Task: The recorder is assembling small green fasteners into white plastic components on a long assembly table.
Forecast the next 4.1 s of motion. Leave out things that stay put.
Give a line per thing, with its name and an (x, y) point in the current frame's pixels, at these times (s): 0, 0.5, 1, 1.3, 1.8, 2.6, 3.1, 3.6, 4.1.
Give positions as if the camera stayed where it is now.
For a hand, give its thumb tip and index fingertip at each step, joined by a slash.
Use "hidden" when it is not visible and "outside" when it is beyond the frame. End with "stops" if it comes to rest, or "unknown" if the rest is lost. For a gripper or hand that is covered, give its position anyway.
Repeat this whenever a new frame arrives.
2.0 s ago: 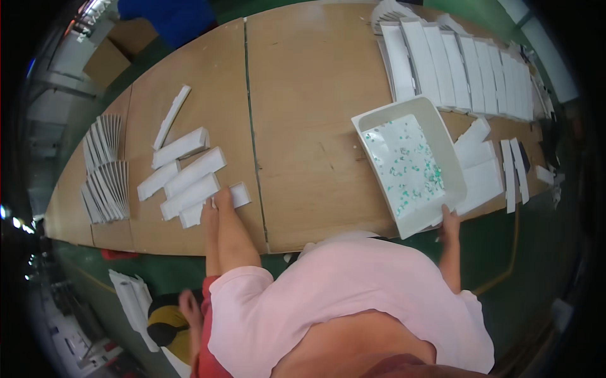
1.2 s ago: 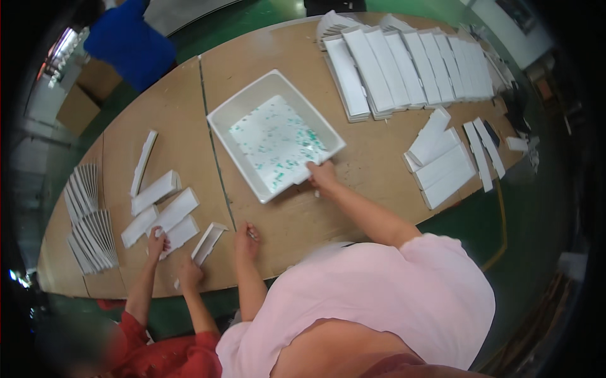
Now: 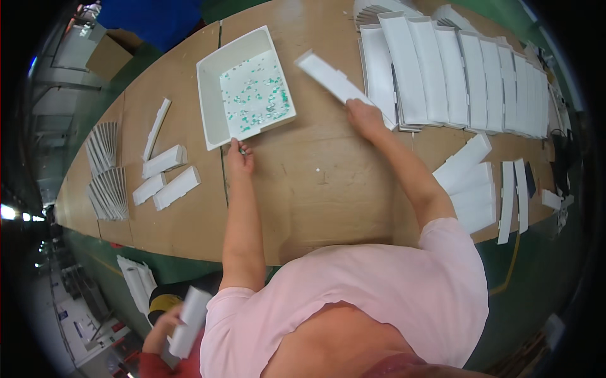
white plastic panel: (343, 89) (314, 195) (310, 198) (315, 199) (316, 199) (320, 192) (323, 189) (323, 190) (325, 186)
thin wooden cotton swab: hidden hidden hidden (370, 202) (381, 199) (395, 191) (385, 193) hidden hidden
thin wooden cotton swab: (413, 142) (413, 142) (413, 142) (413, 142) (413, 142) (413, 142) (413, 142) (423, 126) (475, 68)
handful of small green fasteners: (243, 150) (283, 194) hidden hidden hidden hidden hidden hidden hidden
left hand: (233, 138)/(237, 140) (286, 182)/(286, 177) (355, 196)/(355, 197) (360, 195)/(358, 197) (364, 199)/(361, 200) (372, 196)/(368, 197) (374, 194)/(369, 195) (376, 196)/(369, 194) (376, 193)/(374, 192)
right hand: (352, 109)/(352, 107) (328, 216)/(329, 209) (374, 203)/(375, 202) (372, 204)/(373, 202) (370, 201)/(369, 200) (394, 192)/(389, 186) (385, 194)/(385, 192) (420, 137)/(420, 137) (474, 65)/(474, 73)

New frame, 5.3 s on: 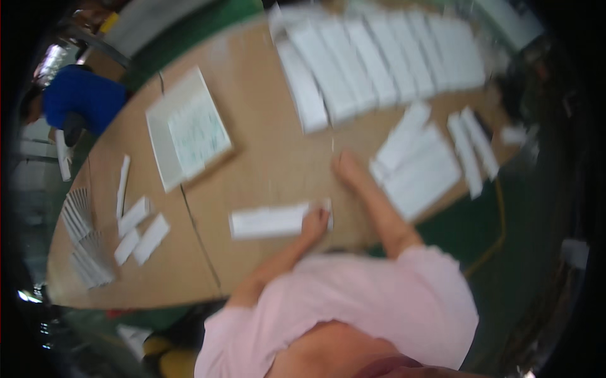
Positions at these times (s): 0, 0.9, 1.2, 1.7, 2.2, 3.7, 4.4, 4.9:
white plastic panel: (280, 220) (314, 210) (310, 210) (287, 214) (277, 217) (260, 201) (264, 201) (257, 204)
thin wooden cotton swab: hidden (334, 215) (332, 209) (344, 212) (348, 209) hidden (311, 215) (312, 214)
handful of small green fasteners: hidden (311, 216) (312, 217) (322, 217) hidden hidden (290, 212) (293, 212)
left hand: (328, 211)/(323, 215) (323, 215)/(322, 215) (326, 216)/(325, 215) (332, 215)/(330, 215) (333, 210)/(332, 208) (292, 212)/(291, 211) (301, 213)/(301, 213) (303, 213)/(303, 213)
right hand: (338, 157)/(342, 159) (339, 217)/(339, 217) (335, 216)/(333, 217) (346, 215)/(337, 214) (347, 214)/(348, 214) (301, 201)/(298, 197) (315, 217)/(313, 215) (316, 214)/(312, 212)

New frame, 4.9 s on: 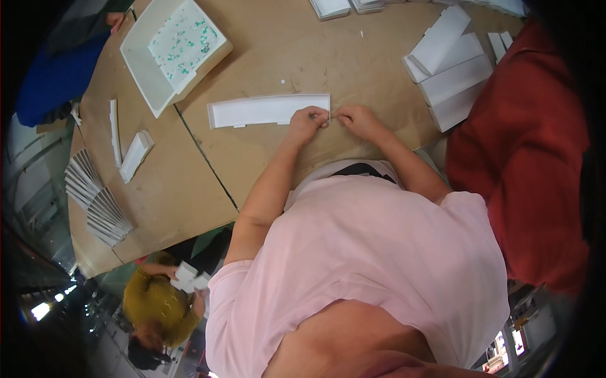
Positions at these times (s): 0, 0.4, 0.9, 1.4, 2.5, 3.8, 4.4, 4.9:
white plastic panel: (269, 111) (269, 108) (266, 107) (294, 112) (454, 76) stops
white plastic panel: (330, 8) (330, 8) (330, 8) (330, 8) (330, 8) outside (279, 133) (276, 134)
left hand: (325, 117)/(325, 117) (327, 116)/(326, 117) (323, 116)/(322, 118) (282, 147)/(280, 149) (292, 144)/(294, 142) (290, 124)/(294, 123) (289, 128)/(292, 127) (327, 120)/(326, 122)
right hand: (341, 118)/(336, 115) (337, 118)/(335, 117) (302, 91)/(303, 85) (326, 108)/(326, 104) (452, 92)/(453, 96) (342, 19)/outside (340, 101)/(344, 94) (344, 121)/(342, 119)

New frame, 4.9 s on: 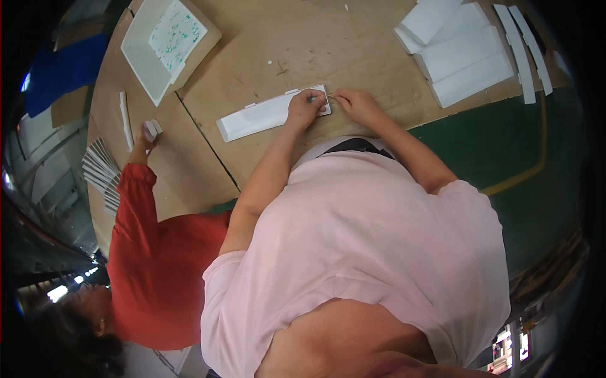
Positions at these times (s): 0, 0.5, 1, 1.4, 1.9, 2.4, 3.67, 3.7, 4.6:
white plastic panel: (274, 113) (273, 114) (272, 110) (270, 109) (230, 122) (250, 138) (252, 138) (253, 138) (219, 144)
thin wooden cotton swab: (333, 96) (329, 92) (342, 91) (289, 79) (230, 72) (283, 99) (303, 99) (302, 98) hidden
handful of small green fasteners: (312, 99) (310, 97) (317, 98) (290, 111) (255, 137) (268, 120) (279, 118) (279, 118) (284, 158)
left hand: (323, 97)/(322, 99) (322, 94)/(323, 96) (329, 96)/(327, 97) (287, 98)/(289, 100) (249, 129)/(253, 128) (273, 112)/(276, 113) (290, 110)/(290, 111) (290, 110)/(291, 110) (281, 147)/(282, 148)
right hand: (338, 97)/(337, 96) (335, 94)/(333, 93) (346, 89)/(343, 87) (331, 109)/(334, 112) (241, 71)/(244, 65) (285, 95)/(288, 92) (294, 117)/(295, 110) (293, 120)/(294, 113) (248, 122)/(254, 122)

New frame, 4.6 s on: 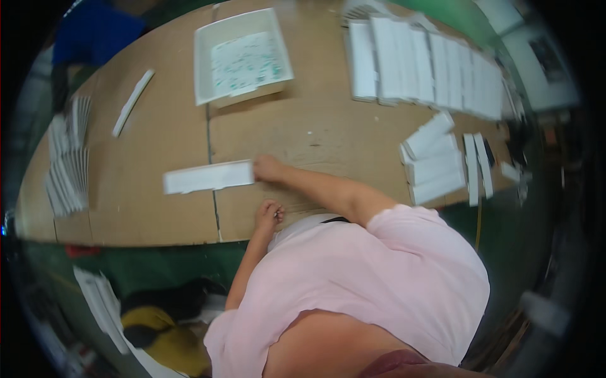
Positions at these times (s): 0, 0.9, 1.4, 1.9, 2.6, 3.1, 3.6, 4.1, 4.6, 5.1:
white plastic panel: (209, 177) (156, 169) stops
white plastic panel: (363, 60) (361, 48) (321, 162) (311, 170) (310, 171) (302, 172) (300, 173) (285, 156) (265, 158) (280, 153)
thin wooden cotton swab: hidden hidden hidden (353, 174) (352, 176) (357, 179) (362, 171) (314, 208) (323, 159) (320, 173)
handful of small green fasteners: (277, 215) (290, 188) (309, 178) (326, 170) (331, 174) (340, 175) (346, 175) (318, 170) (289, 166) (298, 170)
left hand: (279, 203)/(279, 205) (287, 177)/(291, 181) (296, 165)/(300, 169) (336, 169)/(335, 172) (342, 174)/(340, 174) (348, 177)/(345, 177) (352, 175)/(350, 175) (294, 162)/(296, 163) (299, 165)/(296, 159) (306, 171)/(305, 172)
right hand: (255, 170)/(258, 172) (354, 64)/(355, 62) (325, 185)/(326, 180) (356, 176)/(354, 175) (351, 177)/(347, 176) (358, 181)/(353, 179) (361, 173)/(360, 172) (324, 206)/(327, 210) (326, 159)/(322, 158) (323, 174)/(320, 173)

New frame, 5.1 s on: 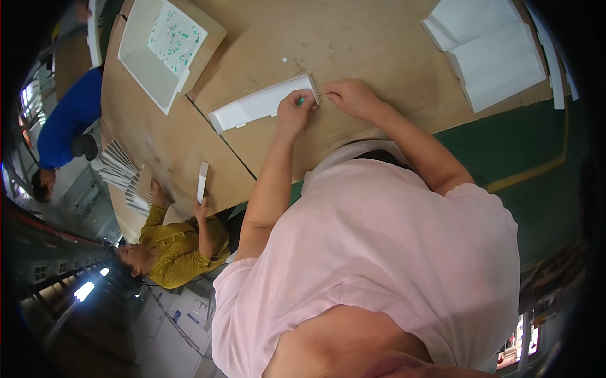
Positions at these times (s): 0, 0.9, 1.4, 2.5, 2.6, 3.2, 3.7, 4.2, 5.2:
white plastic panel: (263, 104) (261, 106) (302, 85) (482, 20) stops
white plastic panel: outside outside outside outside outside outside outside (307, 78) (308, 109)
thin wooden cotton swab: (328, 94) (326, 83) hidden (435, 49) (433, 48) (357, 14) hidden hidden (370, 84)
handful of small green fasteners: (301, 101) (298, 97) hidden (306, 125) (305, 125) (302, 124) (299, 124) (313, 110) (340, 87)
left hand: (312, 98)/(312, 97) (312, 92)/(310, 89) (296, 115)/(303, 114) (306, 113)/(308, 108) (303, 112)/(306, 109) (297, 101)/(300, 109) (297, 112)/(299, 110) (277, 117)/(285, 117) (355, 82)/(356, 85)
right hand: (330, 95)/(329, 94) (318, 88)/(326, 87) (368, 96)/(367, 85) (451, 35)/(446, 34) (449, 30)/(443, 31) (351, 15)/(353, 12) outside (359, 99)/(360, 91) (374, 87)/(371, 81)

